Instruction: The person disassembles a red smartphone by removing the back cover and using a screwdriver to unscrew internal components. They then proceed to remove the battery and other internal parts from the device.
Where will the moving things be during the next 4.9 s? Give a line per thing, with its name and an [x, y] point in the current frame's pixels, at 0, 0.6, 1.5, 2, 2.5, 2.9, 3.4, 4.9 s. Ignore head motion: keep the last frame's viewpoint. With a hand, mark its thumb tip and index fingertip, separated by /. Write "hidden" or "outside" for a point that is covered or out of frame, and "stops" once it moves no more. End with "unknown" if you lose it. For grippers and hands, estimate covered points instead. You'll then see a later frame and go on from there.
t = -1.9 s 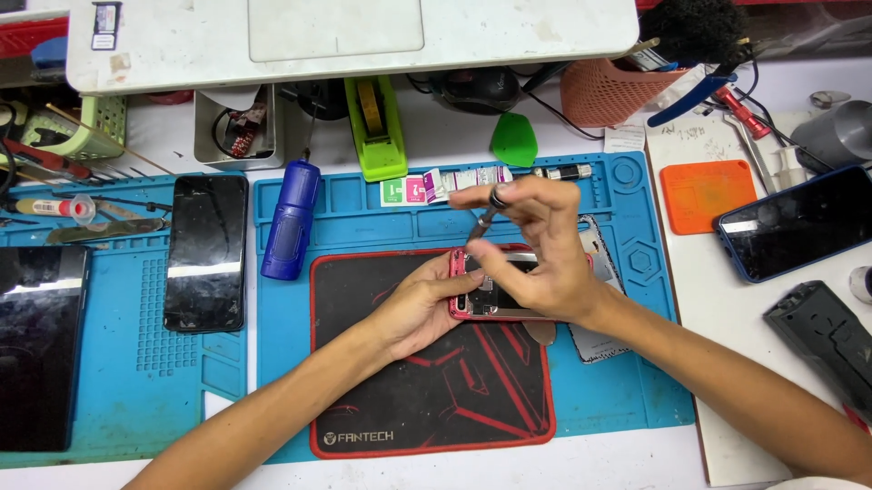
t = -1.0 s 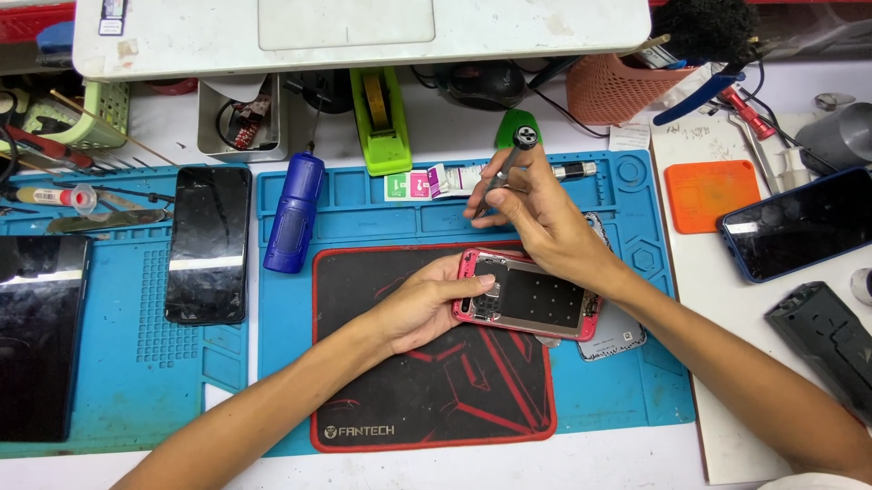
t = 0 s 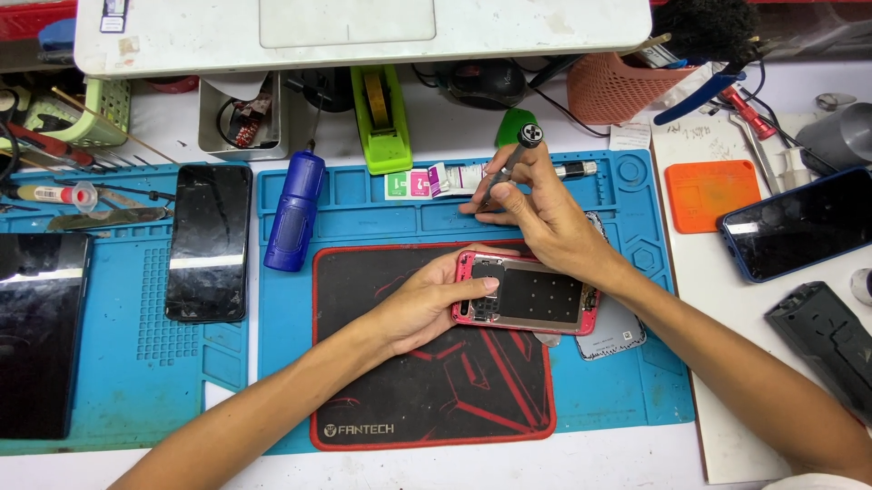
opened red smartphone: [526, 293] [507, 266] [509, 265] [512, 265] [513, 266] [514, 265] [514, 265] [526, 285]
gray precision screwdriver: [507, 169] [501, 219] [502, 204] [500, 209] [499, 221] [491, 213] [498, 210] [514, 172]
left hand: [495, 282]/[511, 257] [477, 256]/[491, 239] [479, 257]/[491, 238] [480, 257]/[492, 240] [477, 259]/[493, 239] [479, 260]/[493, 238] [483, 262]/[497, 238] [492, 283]/[509, 258]
right hand: [498, 185]/[488, 168] [492, 229]/[524, 191] [480, 232]/[511, 170] [495, 219]/[517, 180] [487, 235]/[515, 204] [494, 224]/[496, 185] [496, 220]/[509, 177] [501, 189]/[495, 170]

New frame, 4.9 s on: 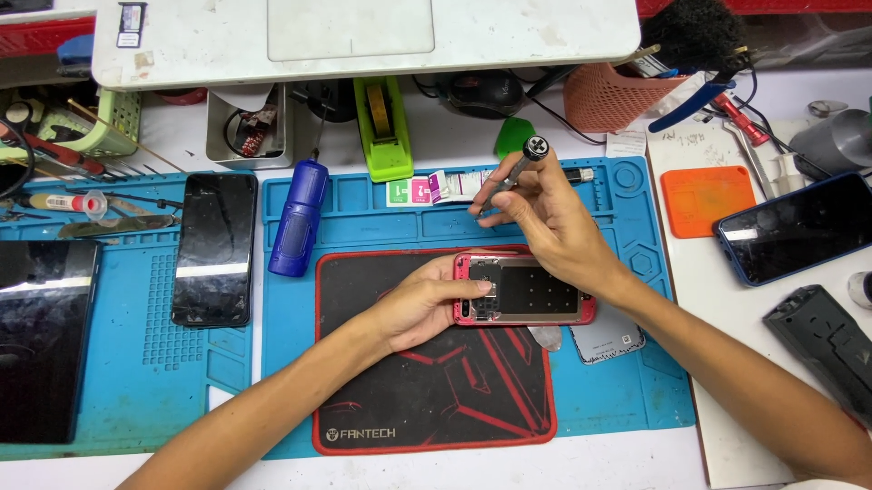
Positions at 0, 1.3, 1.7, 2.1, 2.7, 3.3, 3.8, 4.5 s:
opened red smartphone: [525, 289] [524, 290] [521, 294] [502, 258] [507, 257] [505, 262] stops
gray precision screwdriver: [511, 178] [499, 181] [520, 162] [518, 217] [487, 243] [475, 250] [485, 243] [478, 235]
left hand: [491, 286]/[508, 263] [490, 285]/[505, 261] [491, 269]/[506, 263] [453, 224]/[478, 236] [451, 225]/[477, 242] [453, 227]/[476, 242] [454, 228]/[479, 244] [459, 231]/[482, 244]
right hand: [498, 194]/[492, 176] [490, 192]/[480, 180] [509, 181]/[507, 161] [497, 242]/[557, 168] [476, 259]/[500, 230] [475, 263]/[485, 239] [479, 262]/[500, 232] [480, 264]/[480, 230]

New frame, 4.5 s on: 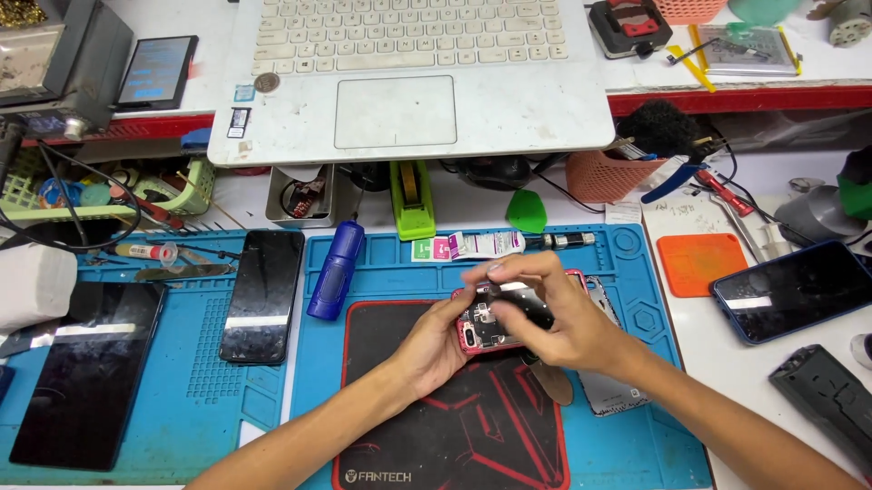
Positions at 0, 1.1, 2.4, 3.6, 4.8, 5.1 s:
opened red smartphone: [519, 314] [520, 311] [530, 376] [530, 373] [477, 361] [486, 364]
gray precision screwdriver: [489, 282] [485, 282] [514, 234] [511, 239] [534, 242] [503, 268]
left hand: [475, 282]/[494, 295] [472, 276]/[496, 286] [503, 304]/[506, 331] [501, 309]/[514, 337] [487, 297]/[504, 296] [502, 333]/[512, 299]
right hand: [491, 307]/[491, 277] [498, 303]/[491, 267] [513, 243]/[502, 228] [509, 243]/[499, 233] [519, 267]/[564, 189] [495, 295]/[515, 249]

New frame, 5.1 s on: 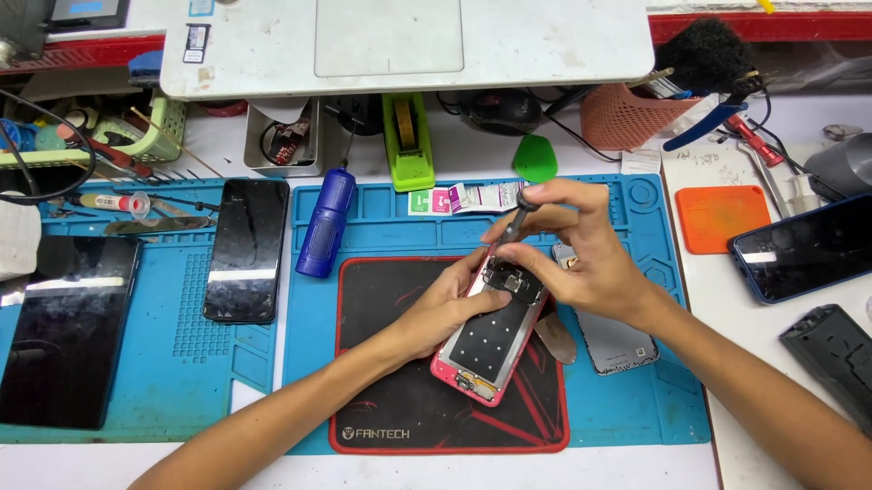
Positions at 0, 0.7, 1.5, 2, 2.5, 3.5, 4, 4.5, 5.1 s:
gray precision screwdriver: [515, 223] [506, 237] [506, 243] [505, 241] [508, 228] [502, 231] [496, 233] [523, 197] [526, 185]
right hand: [504, 253]/[532, 201] [495, 258]/[518, 209] [495, 261]/[522, 217] [491, 261]/[517, 212] [497, 255]/[521, 198] [489, 261]/[511, 199] [486, 265]/[499, 196] [512, 218]/[500, 185] [516, 197]/[505, 181]

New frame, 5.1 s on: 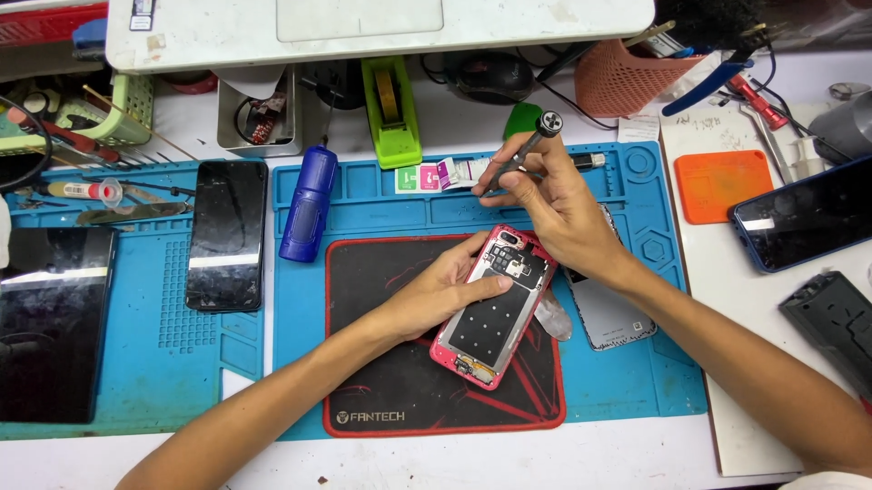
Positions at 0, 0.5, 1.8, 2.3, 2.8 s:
opened red smartphone: [493, 308] [493, 307] [481, 280] [481, 276] [478, 261]
gray precision screwdriver: [518, 158] [516, 157] [524, 174] [516, 195] [556, 168]
left hand: [515, 281]/[526, 238] [512, 279]/[523, 237] [496, 253]/[495, 202] [490, 256]/[484, 202] [488, 246]/[465, 183]
right hand: [507, 171]/[495, 154] [505, 172]/[495, 154] [513, 197]/[515, 152] [502, 216]/[552, 146] [531, 195]/[611, 113]

